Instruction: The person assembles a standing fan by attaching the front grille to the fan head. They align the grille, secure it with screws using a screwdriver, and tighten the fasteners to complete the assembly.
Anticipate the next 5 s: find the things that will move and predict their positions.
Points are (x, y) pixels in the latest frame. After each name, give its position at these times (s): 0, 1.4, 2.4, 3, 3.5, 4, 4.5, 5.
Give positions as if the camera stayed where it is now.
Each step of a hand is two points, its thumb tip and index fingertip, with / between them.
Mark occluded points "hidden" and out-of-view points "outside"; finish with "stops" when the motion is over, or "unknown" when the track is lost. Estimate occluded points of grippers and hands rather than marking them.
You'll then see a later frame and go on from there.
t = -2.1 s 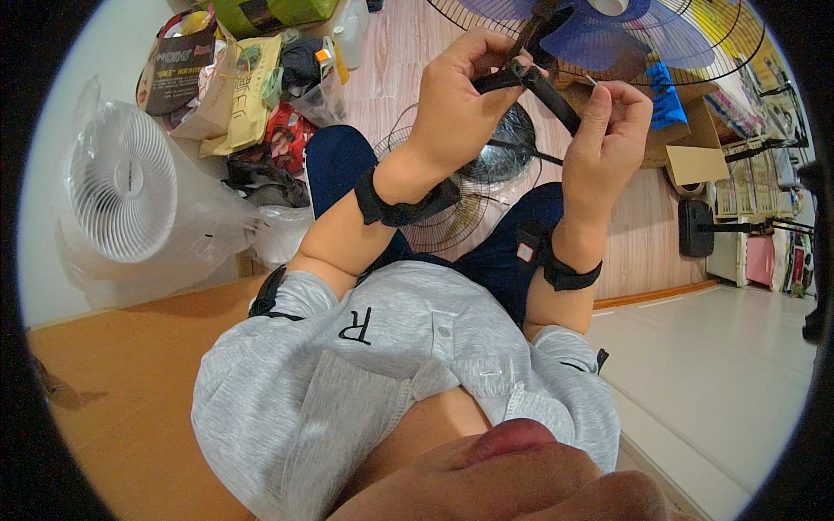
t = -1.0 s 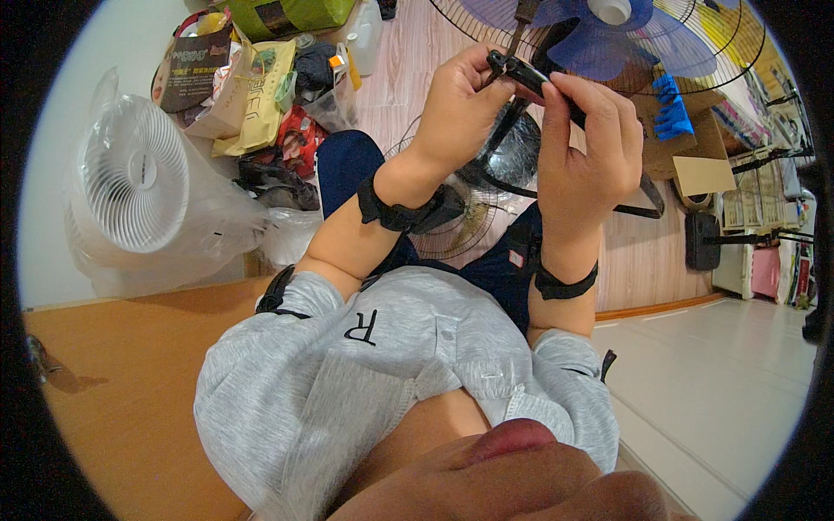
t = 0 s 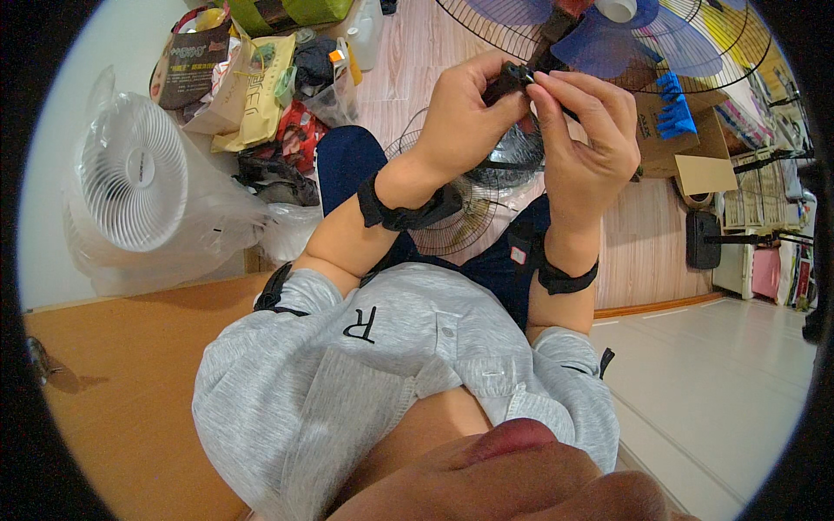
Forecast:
black plastic fan grille rim band: (515, 167) (535, 172) (523, 126) (581, 78) (596, 74) (593, 88) (558, 201) (573, 147)
wooden-handled screwdriver: (555, 29) (564, 36) hidden hidden hidden outside outside outside
left hand: (533, 93)/(534, 87) (524, 101)/(522, 85) outside unknown
right hand: (532, 90)/(545, 78) (573, 115)/(578, 104) (717, 124)/(721, 116) unknown

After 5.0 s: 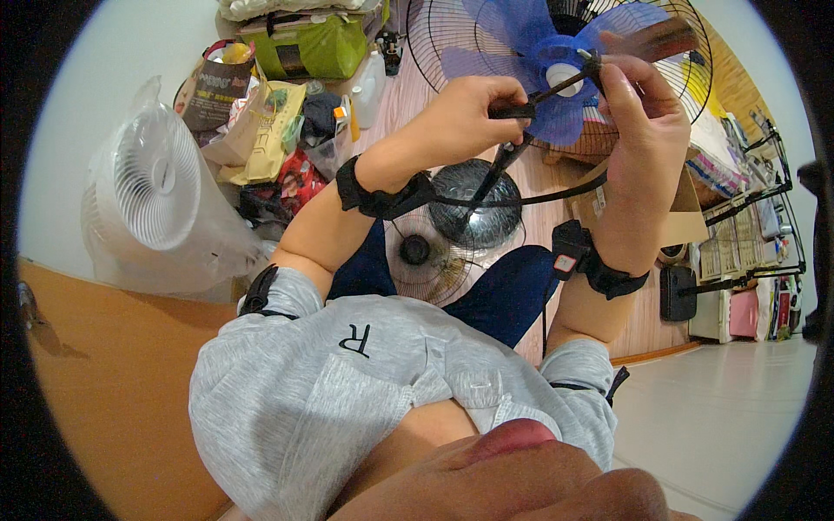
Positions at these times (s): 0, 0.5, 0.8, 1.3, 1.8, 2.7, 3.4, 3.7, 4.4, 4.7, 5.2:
black plastic fan grille rim band: (521, 202) (527, 220) (526, 222) (496, 174) (514, 176) (513, 123) (614, 50) (629, 86) (633, 41) (645, 60) (632, 58)
wooden-handled screwdriver: (610, 59) (677, 105) (708, 124) (722, 137) (730, 150) (733, 115) (748, 88) (732, 91) (734, 70) stops
left hand: (521, 131)/(519, 123) (512, 129)/(500, 145) (472, 78)/(484, 85) (372, 9)/(373, 23) (387, 53)/(379, 57) outside outside outside outside outside outside
right hand: (599, 67)/(601, 56) (676, 103)/(673, 90) (706, 122)/(705, 111) (724, 133)/(721, 123) (740, 147)/(738, 142) (752, 106)/(745, 93) (746, 87)/(742, 86) (724, 90)/(722, 92) (723, 64)/(721, 65) stops

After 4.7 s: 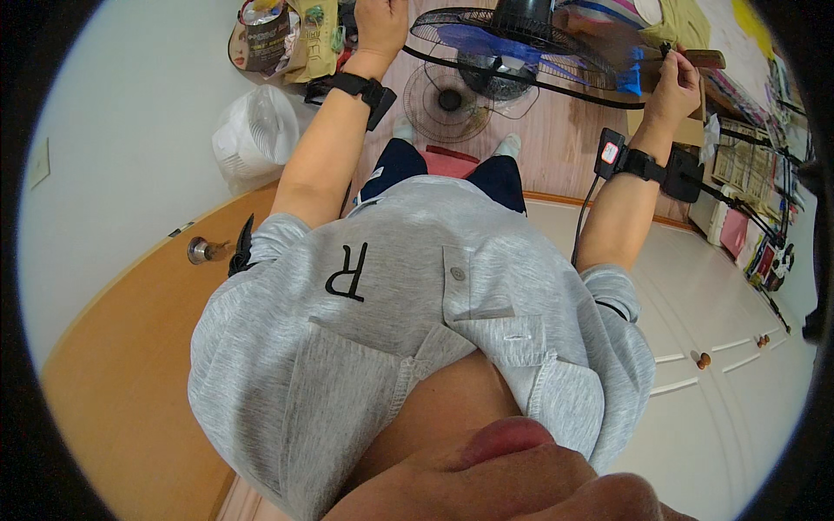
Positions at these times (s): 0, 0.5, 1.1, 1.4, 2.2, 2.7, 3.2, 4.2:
black plastic fan grille rim band: (528, 82) (523, 77) (524, 75) (524, 75) (517, 75) stops
wooden-handled screwdriver: (684, 59) (682, 57) (689, 62) (691, 58) (684, 41) (682, 42) (679, 43) (672, 37)
right hand: (667, 53)/(668, 50) (668, 52)/(669, 50) (675, 54)/(677, 52) (675, 52)/(677, 50) (668, 36)/(671, 34) (668, 38)/(669, 35) (665, 39)/(665, 38) (658, 34)/(658, 31)

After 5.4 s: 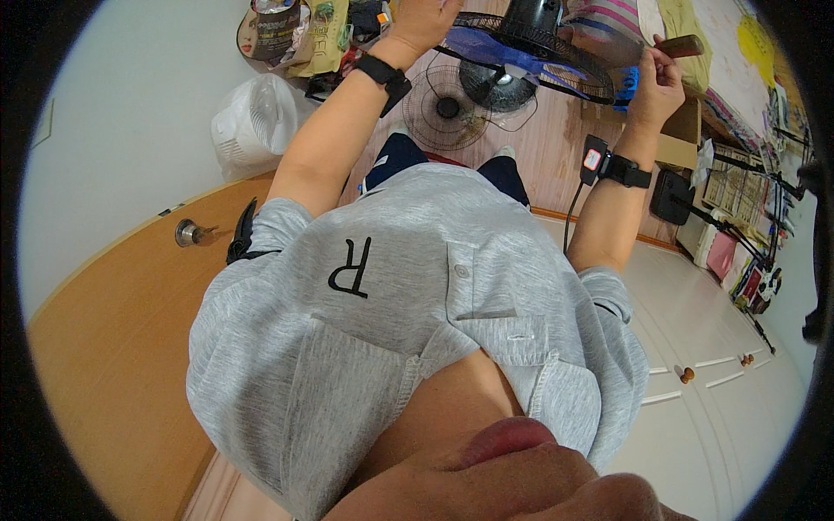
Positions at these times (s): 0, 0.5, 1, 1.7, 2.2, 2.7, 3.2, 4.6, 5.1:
black plastic fan grille rim band: (532, 78) (527, 75) (523, 68) (544, 84) (525, 92) (533, 87) (535, 90) (533, 91) (535, 107)
wooden-handled screwdriver: (665, 49) (594, 14) (595, 20) (653, 73) (626, 68) (617, 65) (613, 64) (588, 52) (608, 56)
left hand: outside (516, 21)/(525, 10) (513, 28)/(528, 16) (510, 32)/(522, 22) (523, 41)/(537, 33) (534, 55)/(547, 43) (534, 57)/(549, 46) (532, 63)/(548, 54) (543, 68)/(560, 60)
right hand: (646, 51)/(646, 47) (560, 32)/(567, 25) (558, 37)/(567, 29) (638, 86)/(644, 85) (590, 71)/(599, 65) (577, 69)/(586, 60) (575, 68)/(584, 60) (573, 80)/(576, 60) (583, 83)/(585, 63)

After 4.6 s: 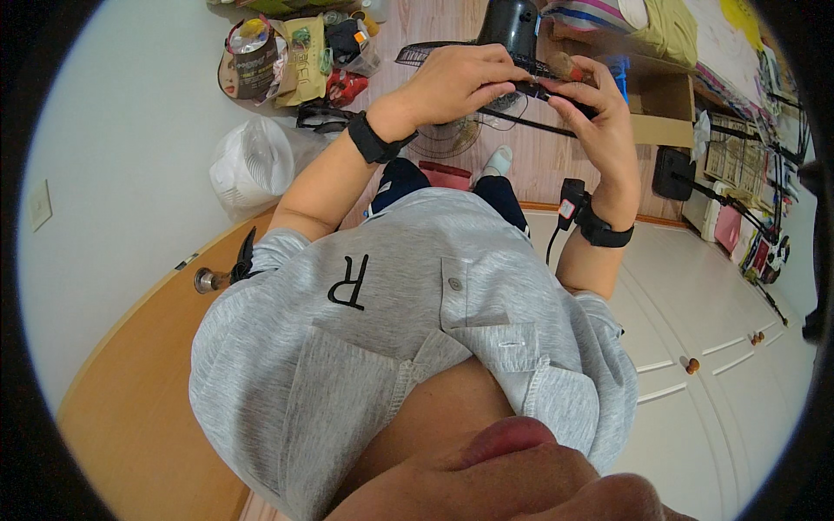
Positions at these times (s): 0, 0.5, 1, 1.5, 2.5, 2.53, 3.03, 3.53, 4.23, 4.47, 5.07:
black plastic fan grille rim band: (511, 119) (515, 136) (519, 136) (510, 130) (424, 170) (413, 168) (373, 150) (350, 151) (398, 123) (390, 144) (444, 184)
wooden-handled screwdriver: (563, 69) (584, 71) (595, 71) (587, 72) (522, 88) (514, 92) (634, 363) (705, 255) (740, 239) (717, 193) (606, 129)
left hand: (507, 90)/(522, 76) (518, 94)/(535, 81) (530, 91)/(546, 77) (494, 56)/(513, 33) (353, 95)/(358, 90) (345, 92)/(344, 87) (285, 62)/(267, 70) (413, 99)/(433, 135) (298, 49)/(314, 47) (261, 35)/(268, 24) (377, 81)/(371, 88)
right hand: (550, 101)/(551, 80) (561, 104)/(561, 83) (557, 106)/(569, 85) (546, 104)/(558, 85) (516, 125)/(518, 94) (515, 136)/(516, 103) (598, 493)/(669, 422) (700, 424)/(762, 301) (764, 255)/(768, 233) (709, 179)/(721, 170) (580, 142)/(601, 117)

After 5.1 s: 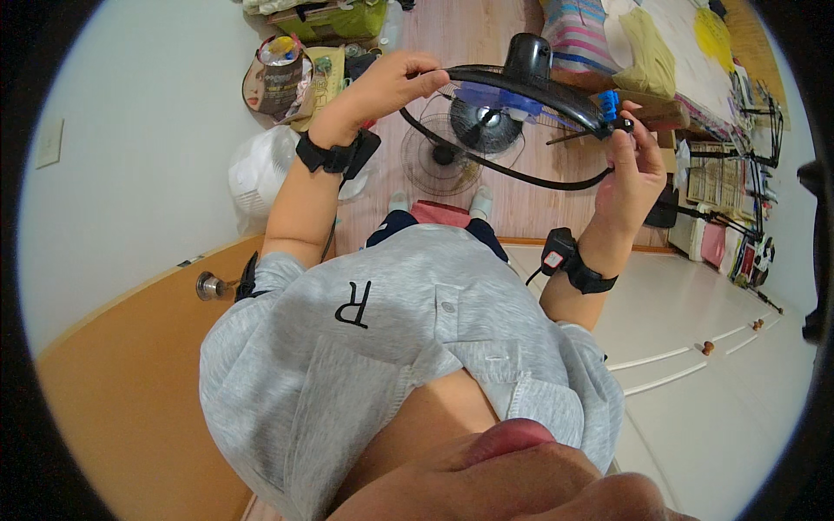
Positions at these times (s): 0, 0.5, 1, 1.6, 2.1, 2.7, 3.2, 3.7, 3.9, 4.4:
black plastic fan grille rim band: (502, 169) (507, 162) (496, 161) (509, 145) (513, 151) (502, 161) (516, 141) (496, 165) (490, 168) (482, 187)
wooden-handled screwdriver: (625, 120) (629, 117) (612, 105) (597, 102) (583, 110) (572, 102) (576, 105) (551, 104) (550, 97) (553, 96)
left hand: (450, 80)/(434, 90) (436, 76)/(410, 89) (429, 79)/(405, 95) (471, 108)/(470, 104) (515, 135)/(527, 115) (501, 130)/(510, 114) (505, 129)/(512, 113) (501, 142)/(506, 124) (501, 123)/(510, 108) (458, 64)/(477, 55)
right hand: (608, 131)/(622, 112) (580, 137)/(595, 113) (569, 130)/(583, 106) (553, 133)/(566, 108) (545, 142)/(550, 114) (540, 137)/(543, 119) (542, 136)/(547, 118) (533, 144)/(529, 120) (533, 134)/(528, 115) (526, 118)/(525, 103)

